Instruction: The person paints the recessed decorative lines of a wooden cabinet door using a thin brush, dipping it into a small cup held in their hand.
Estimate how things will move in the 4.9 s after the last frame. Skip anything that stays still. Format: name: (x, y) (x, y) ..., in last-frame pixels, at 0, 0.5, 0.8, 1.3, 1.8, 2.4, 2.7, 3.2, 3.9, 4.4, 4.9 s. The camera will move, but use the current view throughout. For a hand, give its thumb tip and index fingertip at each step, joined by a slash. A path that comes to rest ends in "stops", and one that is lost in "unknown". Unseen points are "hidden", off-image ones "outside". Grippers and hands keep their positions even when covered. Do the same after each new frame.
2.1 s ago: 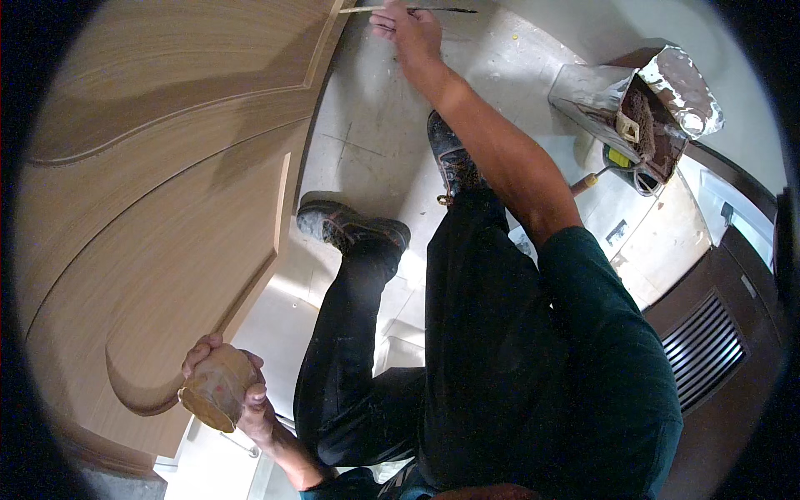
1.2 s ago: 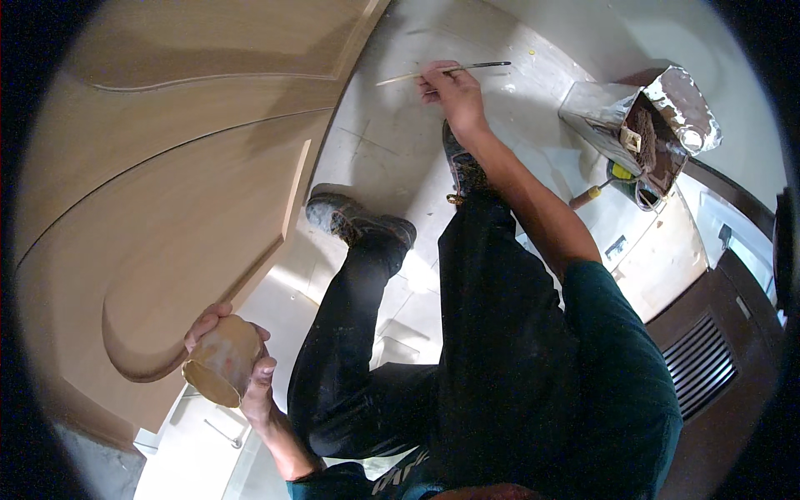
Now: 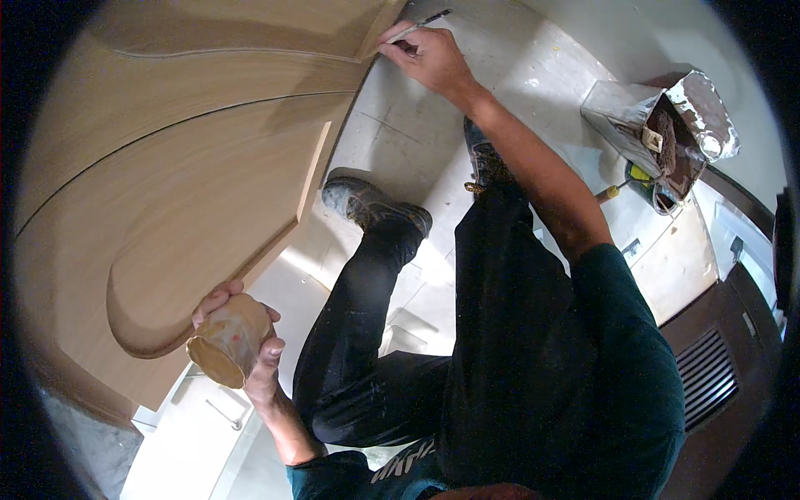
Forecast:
thin paintbrush: (410, 30) (421, 34) (417, 33) (422, 30) (428, 25) (420, 31) (420, 23) (433, 37) (429, 47) (432, 44) (424, 52)
right hand: (385, 50)/(385, 40) (391, 49)/(393, 42) (386, 46)/(392, 41) (392, 42)/(394, 36) (399, 30)/(403, 27) (395, 38)/(401, 34) (407, 24)/(408, 30) (414, 35)/(413, 35) (412, 40)/(410, 41) (416, 37)/(413, 41) (404, 51)/(400, 51)

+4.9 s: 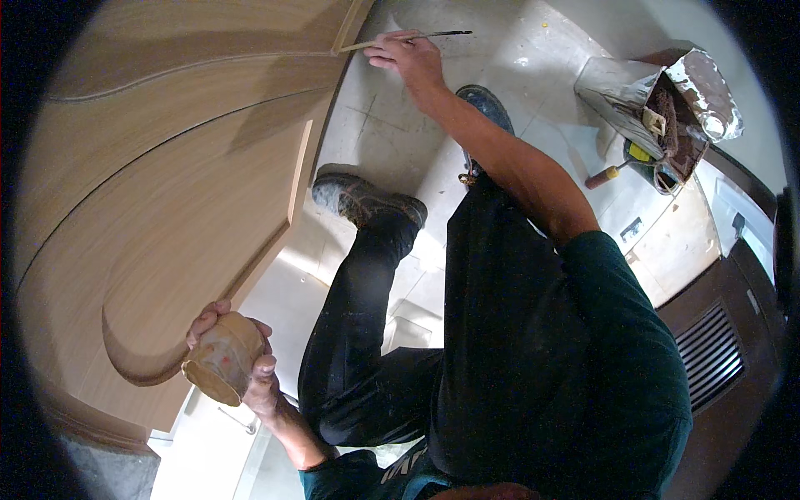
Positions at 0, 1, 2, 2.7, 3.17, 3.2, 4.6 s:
thin paintbrush: (405, 37) (422, 11) (430, 1) (553, 143) (757, 309) (751, 342) outside
small cup of tan paint: (222, 359) (223, 357) (223, 356) (209, 360) (224, 470) (221, 468) (295, 370)
left hand: (270, 365)/(206, 309) (269, 364)/(206, 309) (270, 362)/(206, 308) (263, 357)/(201, 308) (335, 489)/(183, 454) (324, 494)/(176, 461) (333, 371)/(250, 368)
right hand: (383, 38)/(380, 39) (397, 15)/(400, 13) outside (543, 137)/(531, 130) (753, 320)/(751, 284) (758, 356)/(761, 319) outside

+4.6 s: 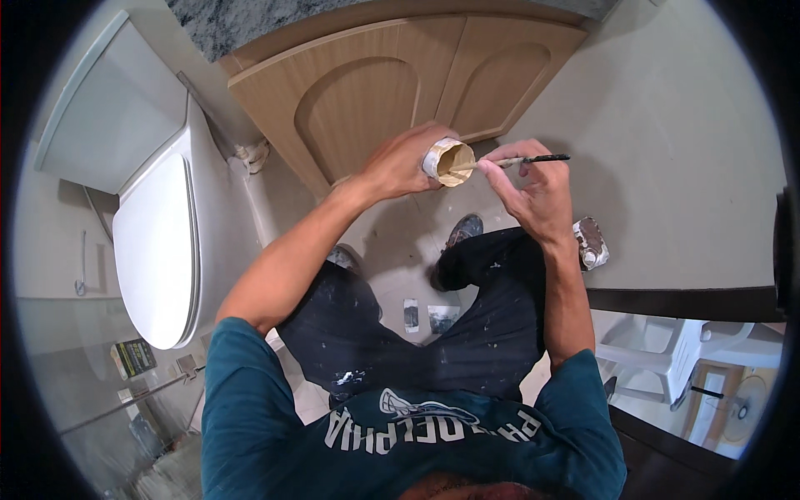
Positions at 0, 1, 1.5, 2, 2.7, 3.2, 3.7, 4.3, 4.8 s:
thin paintbrush: (510, 161) (509, 166) (552, 133) (560, 164) (573, 164) (577, 164) (586, 174) (606, 176) (571, 166)
small cup of tan paint: (449, 162) (449, 163) (440, 134) (511, 121) (551, 133) (558, 134) (570, 146) (571, 135) (524, 127)
left hand: (445, 183)/(454, 142) (446, 184)/(454, 144) (461, 168)/(450, 128) (527, 140)/(505, 101) (504, 353)/(551, 263) (500, 386)/(555, 305) (433, 495)/(511, 464) (352, 483)/(308, 144) (539, 176)/(519, 122)
right hand: (487, 167)/(497, 159) (486, 173)/(495, 165) (558, 133)/(546, 130) (514, 181)/(553, 165) (510, 174)/(577, 153) (515, 175)/(580, 157) (525, 182)/(593, 167) (542, 182)/(600, 164) (517, 195)/(574, 158)

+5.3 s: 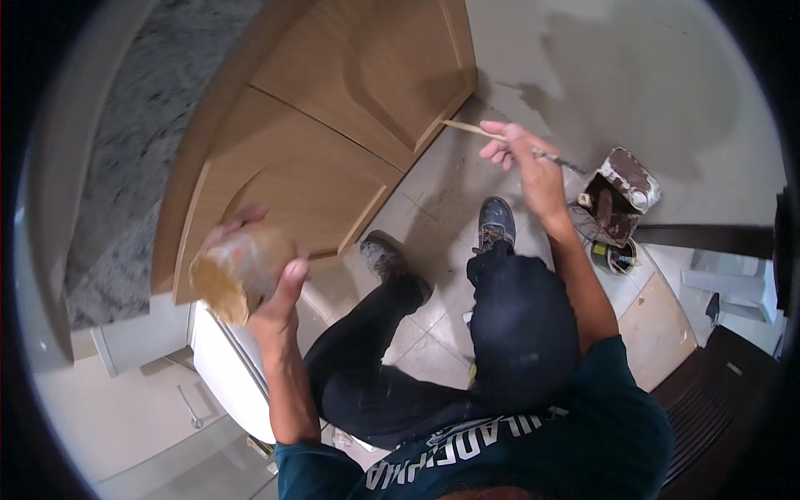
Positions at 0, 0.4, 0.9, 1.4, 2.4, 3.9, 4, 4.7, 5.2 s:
thin paintbrush: (515, 144) (471, 154) (456, 139) (453, 137) (384, 187) (298, 250) (307, 243) stops
small cup of tan paint: (241, 271) (268, 261) (272, 261) (273, 256) (349, 253) (280, 306) (290, 291) (294, 286) (297, 281)
wide metal putty scraper: (506, 315) (506, 315) (506, 315) (506, 315) (506, 315) (443, 161) (446, 151) (430, 151) (430, 151)
left hand: (302, 260)/(229, 220) (310, 266)/(255, 232) (310, 270)/(264, 237) (311, 261)/(269, 234) (401, 260)/(340, 177) (329, 301)/(271, 259) (337, 298)/(275, 249) (343, 307)/(282, 247) (346, 302)/(282, 243)
right hand: (508, 132)/(487, 131) (459, 151)/(457, 154) (441, 142)/(441, 143) (443, 139)/(442, 143) (523, 306)/(538, 294) (450, 157)/(457, 147) (444, 148)/(450, 138) (430, 148)/(432, 134) (429, 149)/(431, 135)

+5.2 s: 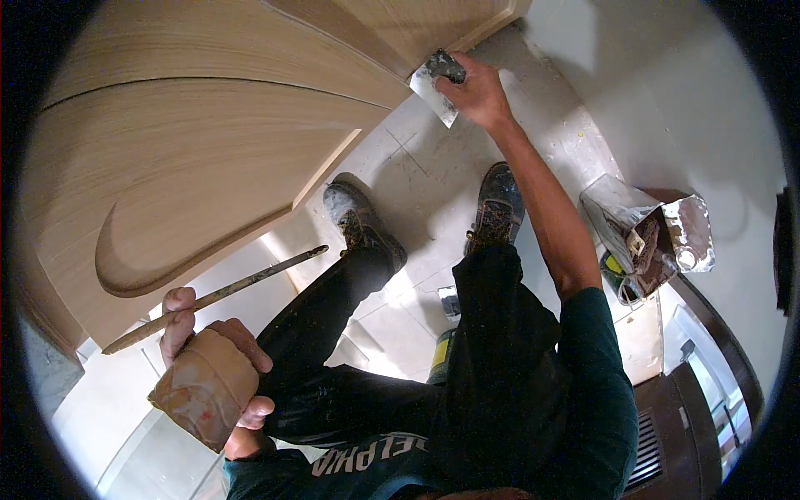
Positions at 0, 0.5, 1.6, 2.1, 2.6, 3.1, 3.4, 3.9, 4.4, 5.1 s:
thin paintbrush: (218, 295) (217, 295) (214, 290) (247, 248) (310, 241) (501, 107) (471, 94) (460, 94) (462, 94) (478, 84)
small cup of tan paint: (205, 387) (204, 387) (204, 381) (240, 357) (287, 360) (292, 359) (284, 350) (275, 346) stops
wide metal putty scraper: (438, 85) (432, 70) (429, 77) (450, 198) (448, 191) stops
left hand: (276, 418)/(178, 296) (272, 410)/(176, 294) (268, 394)/(182, 285) (315, 380)/(222, 252) (360, 384)/(303, 252) (356, 387)/(329, 312) (351, 372)/(318, 304) (341, 367)/(304, 298) (337, 370)/(300, 297) (335, 370)/(297, 297)
right hand: (436, 81)/(442, 60) (441, 70)/(431, 61) (441, 78)/(433, 72) (429, 194)/(431, 157) (332, 237)/(306, 231) (493, 102)/(486, 101) (460, 89)/(455, 87) (451, 87)/(443, 86) (452, 89)/(447, 87) (469, 77)/(465, 75)

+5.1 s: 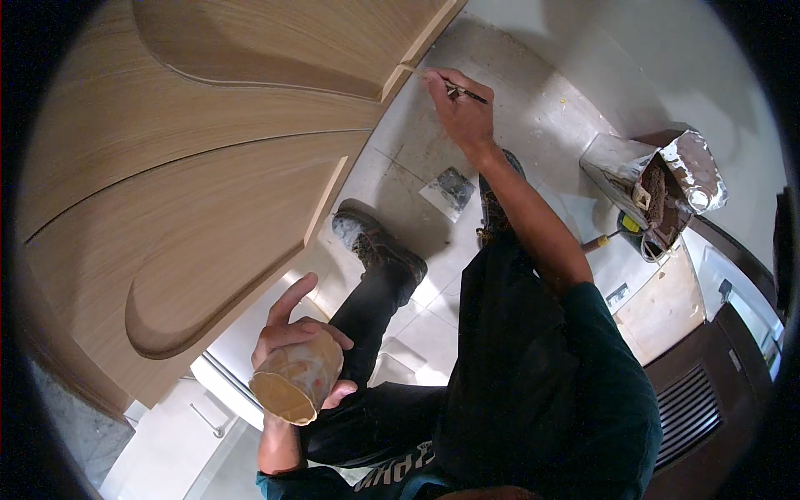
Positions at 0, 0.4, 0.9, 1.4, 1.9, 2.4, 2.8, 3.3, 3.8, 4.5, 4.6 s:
thin paintbrush: (444, 82) (428, 98) (430, 91) (461, 54) (465, 47) (441, 72) (442, 68) (425, 73) (448, 78) (291, 350) (273, 372)
small cup of tan paint: (296, 376) (296, 377) (294, 378) (292, 377) (293, 373) (293, 374) (291, 376) (290, 376) (292, 375) (306, 430) (291, 448)
left hand: (364, 390)/(314, 329) (362, 390)/(312, 330) (361, 389)/(310, 331) (360, 387)/(307, 329) (359, 386)/(307, 328) (360, 388)/(304, 328) (359, 390)/(302, 328) (356, 393)/(302, 329) (360, 393)/(303, 322) (380, 432)/(258, 329) (372, 447)/(244, 350)
right hand: (433, 78)/(429, 77) (415, 94)/(413, 95) (417, 87)/(417, 85) (450, 49)/(450, 49) (452, 42)/(450, 43) (433, 66)/(432, 64) (429, 65)/(427, 67) (409, 77)/(408, 84) (429, 84)/(431, 92) (363, 196)/(355, 185) (409, 101)/(406, 88)

